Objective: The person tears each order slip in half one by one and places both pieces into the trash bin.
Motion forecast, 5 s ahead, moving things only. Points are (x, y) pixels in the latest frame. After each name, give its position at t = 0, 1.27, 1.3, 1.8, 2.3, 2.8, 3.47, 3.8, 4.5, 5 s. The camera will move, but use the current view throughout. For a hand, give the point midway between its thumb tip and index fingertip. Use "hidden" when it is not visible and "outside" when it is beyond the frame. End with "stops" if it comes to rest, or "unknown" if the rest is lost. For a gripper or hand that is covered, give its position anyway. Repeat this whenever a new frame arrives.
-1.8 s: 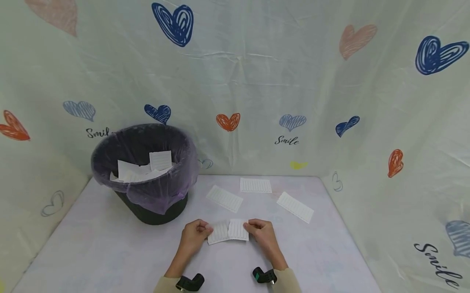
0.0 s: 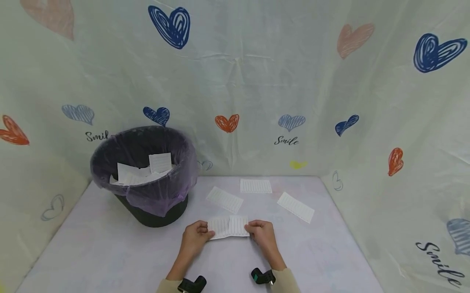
white order slip: (220, 227) (218, 226) (218, 226) (217, 223) (215, 214) (213, 208) (196, 192) (171, 175) (140, 162) (132, 160)
torn half of white order slip: hidden (240, 223) (240, 224) (240, 220) (240, 213) (241, 202) (229, 185) (214, 171) (179, 154) (169, 151)
left hand: (209, 233) (208, 234) (208, 234) (206, 227) (204, 218) (201, 210) (177, 189) (151, 175) (119, 162) (111, 160)
right hand: (243, 228) (245, 224) (245, 224) (246, 221) (247, 213) (247, 203) (237, 184) (224, 171) (188, 151) (176, 149)

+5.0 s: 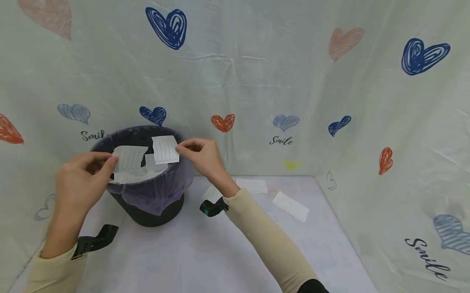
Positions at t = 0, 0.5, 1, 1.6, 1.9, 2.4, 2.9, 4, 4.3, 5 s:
white order slip: (128, 159) (127, 163) (124, 165) (123, 167) hidden hidden hidden hidden hidden hidden
torn half of white order slip: (165, 150) (160, 153) (155, 155) (151, 155) hidden hidden hidden hidden hidden hidden
white order slip: (213, 195) (213, 195) (213, 195) (213, 195) (213, 195) (213, 195) (213, 195) (213, 195) (201, 200) (204, 220)
left hand: (107, 159) (105, 162) (103, 164) (102, 164) (103, 164) (126, 167) (170, 181) (199, 217) (202, 223) (208, 226)
right hand: (173, 148) (166, 150) (161, 150) (158, 150) (157, 150) (182, 148) (209, 160) (221, 199) (221, 207) (224, 223)

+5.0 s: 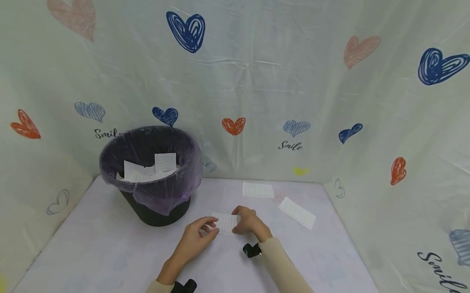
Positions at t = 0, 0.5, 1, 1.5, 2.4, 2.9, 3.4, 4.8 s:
white order slip: (226, 222) (226, 227) (223, 237) (223, 241) (222, 245) (221, 243) (222, 241) (222, 233)
right hand: (230, 226) (232, 223) (227, 229) (222, 232) (220, 236) (220, 234) (227, 232) (234, 227)

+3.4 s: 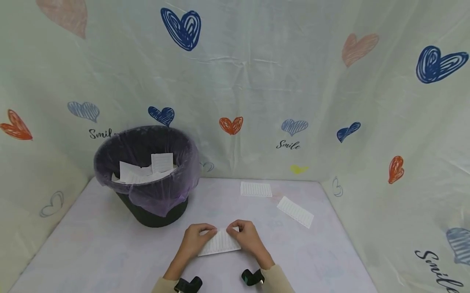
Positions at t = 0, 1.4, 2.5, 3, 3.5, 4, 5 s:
white order slip: (220, 243) (220, 235) (222, 233) (221, 233) (222, 237) stops
right hand: (225, 233) (232, 227) (235, 231) stops

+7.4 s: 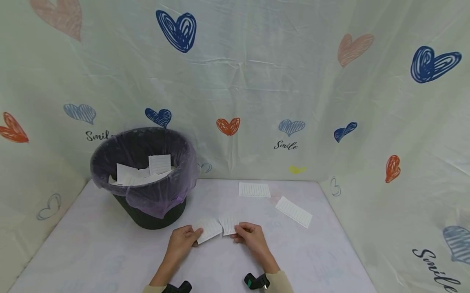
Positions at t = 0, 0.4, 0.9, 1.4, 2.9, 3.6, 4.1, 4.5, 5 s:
white order slip: (209, 230) (207, 233) (205, 226) (196, 215) (136, 174) (132, 166) (132, 161) (129, 164) (130, 169)
torn half of white order slip: (229, 225) (229, 221) (230, 211) (224, 199) (191, 166) (179, 156) (171, 150) (167, 150) (168, 151)
left hand: (196, 236) (193, 237) (192, 227) (179, 215) (109, 174) (105, 165) (108, 161) stops
right hand: (232, 230) (233, 226) (234, 216) (230, 202) (200, 170) (187, 160) (179, 154) (175, 154) (174, 155)

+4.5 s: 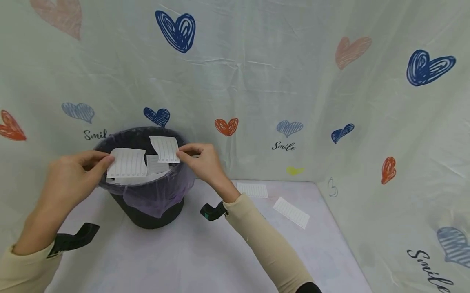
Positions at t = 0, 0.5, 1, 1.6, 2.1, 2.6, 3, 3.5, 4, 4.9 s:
white order slip: (253, 190) (253, 190) (253, 190) (253, 190) (253, 190) (253, 190) (253, 190) (253, 190) (247, 185) (241, 199)
left hand: (105, 160) (108, 162) (109, 163) (114, 158) (143, 161) (174, 180) (195, 199) (207, 220) (207, 230) (210, 233)
right hand: (173, 153) (172, 154) (169, 154) (174, 151) (208, 153) (236, 169) (247, 180) (251, 186) (257, 185) (249, 198)

